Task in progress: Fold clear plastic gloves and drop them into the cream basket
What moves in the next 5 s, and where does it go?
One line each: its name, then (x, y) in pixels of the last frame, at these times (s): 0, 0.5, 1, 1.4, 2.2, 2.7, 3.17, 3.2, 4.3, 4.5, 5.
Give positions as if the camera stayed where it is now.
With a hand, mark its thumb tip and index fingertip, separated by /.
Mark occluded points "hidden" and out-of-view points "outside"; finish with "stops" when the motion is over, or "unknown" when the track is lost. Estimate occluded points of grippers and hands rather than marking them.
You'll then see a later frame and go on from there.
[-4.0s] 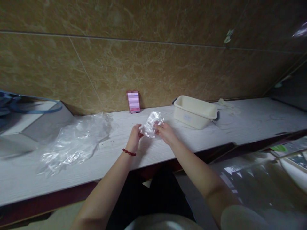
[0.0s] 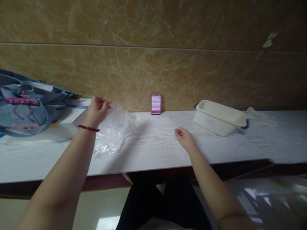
cream plastic basket: (220, 118) (218, 118) (210, 115) (207, 114) stops
clear plastic glove: hidden (116, 119) (123, 117) (141, 121) (159, 129) (162, 124) (162, 124) (162, 124) (161, 111) (163, 111) (161, 125)
right hand: (177, 132)/(176, 131) (230, 125)/(233, 123) (209, 122)/(208, 120) (202, 120)/(204, 118) (167, 118)/(163, 125) (165, 116)/(167, 117) (167, 111)/(167, 113) (167, 111)/(167, 113) (176, 108)/(176, 107) (177, 108)/(176, 108) (182, 115)/(183, 115)

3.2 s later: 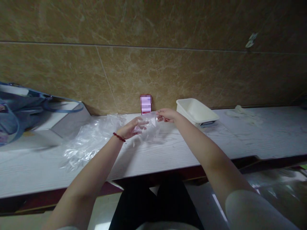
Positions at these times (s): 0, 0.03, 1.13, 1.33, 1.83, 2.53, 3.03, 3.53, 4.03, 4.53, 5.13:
clear plastic glove: (149, 126) (149, 127) (149, 113) (150, 113) (148, 127) (155, 132) (151, 111) (152, 137) (154, 137) stops
left hand: (140, 122)/(142, 120) (142, 125)/(144, 121) (136, 118)/(135, 118) (136, 119)/(134, 119) (133, 121)/(131, 116) (139, 124)/(141, 127) (138, 120)/(137, 118) (143, 136)/(145, 134) (148, 139)/(150, 138) stops
right hand: (155, 113)/(156, 115) (155, 113)/(156, 114) (162, 109)/(163, 108) (163, 109)/(163, 109) (168, 116)/(170, 117) (165, 117)/(166, 118) (164, 110)/(164, 109) (160, 154)/(158, 153) stops

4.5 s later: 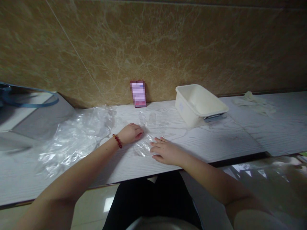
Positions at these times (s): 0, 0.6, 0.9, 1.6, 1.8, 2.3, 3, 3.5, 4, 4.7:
left hand: (142, 135)/(143, 136) (141, 136)/(142, 137) (138, 124)/(139, 124) (136, 121)/(137, 115) (144, 133)/(145, 124) (139, 140)/(136, 126) (138, 133)/(136, 124) (156, 128)/(156, 125) (153, 130)/(152, 128) (150, 130)/(150, 129)
right hand: (154, 157)/(151, 153) (155, 158)/(151, 153) (155, 157)/(151, 153) (154, 155)/(151, 154) (154, 154)/(150, 151) (166, 125)/(168, 122) (162, 127)/(163, 118) (159, 132)/(157, 119) (157, 134)/(160, 127) (160, 138)/(158, 135)

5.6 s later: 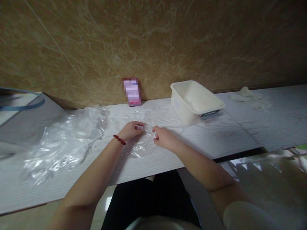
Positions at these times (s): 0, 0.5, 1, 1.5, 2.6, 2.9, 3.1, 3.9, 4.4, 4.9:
clear plastic glove: (144, 135) (143, 135) (142, 135) (143, 136) (142, 139) (137, 135) stops
left hand: (142, 131)/(144, 126) (140, 132)/(143, 127) (139, 128)/(141, 125) (147, 134)/(152, 128) (143, 133)/(147, 125) (117, 132)/(119, 127) (109, 131)/(110, 127) (115, 125)/(115, 124) (102, 122)/(105, 120) (111, 130)/(114, 132)
right hand: (155, 140)/(152, 132) (149, 139)/(149, 129) (146, 145)/(148, 132) (158, 131)/(155, 129) (159, 148)/(159, 140) (150, 146)/(150, 134) (144, 143)/(143, 132) (142, 140)/(141, 132) (119, 127)/(117, 120) (119, 127)/(114, 121)

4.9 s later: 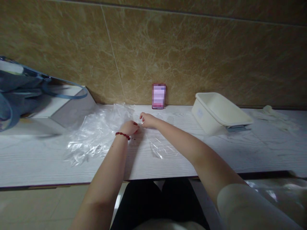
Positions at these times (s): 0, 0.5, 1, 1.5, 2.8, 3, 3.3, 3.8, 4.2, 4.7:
left hand: (137, 127)/(138, 130) (142, 126)/(140, 126) (149, 133)/(149, 130) (148, 128)/(151, 126) (152, 135)/(153, 127) (151, 135)/(152, 127) (149, 127)/(149, 123) (144, 125)/(143, 127) (142, 130)/(144, 129) (149, 127)/(151, 124)
right hand: (143, 126)/(140, 120) (143, 125)/(140, 118) (155, 125)/(151, 124) (159, 129)/(157, 131) (164, 127)/(161, 127) (164, 128)/(161, 128) (167, 126)/(160, 125) (156, 135)/(154, 129) (156, 132)/(155, 132) (160, 131)/(157, 131)

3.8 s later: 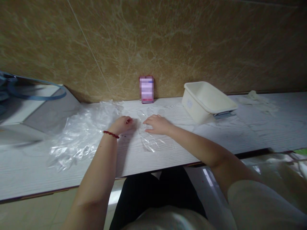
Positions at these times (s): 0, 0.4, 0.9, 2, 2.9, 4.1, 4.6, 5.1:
left hand: (133, 121)/(133, 123) (132, 126)/(134, 125) (139, 123)/(141, 119) (141, 127)/(142, 119) (145, 132)/(145, 120) (138, 126)/(135, 124) (141, 123)/(139, 125) (138, 125)/(139, 121)
right hand: (146, 130)/(144, 124) (146, 126)/(146, 127) (150, 125)/(147, 126) (153, 123)/(150, 124) (160, 121)/(151, 120) (170, 141)/(166, 137) (146, 129)/(146, 120) (148, 125)/(145, 125)

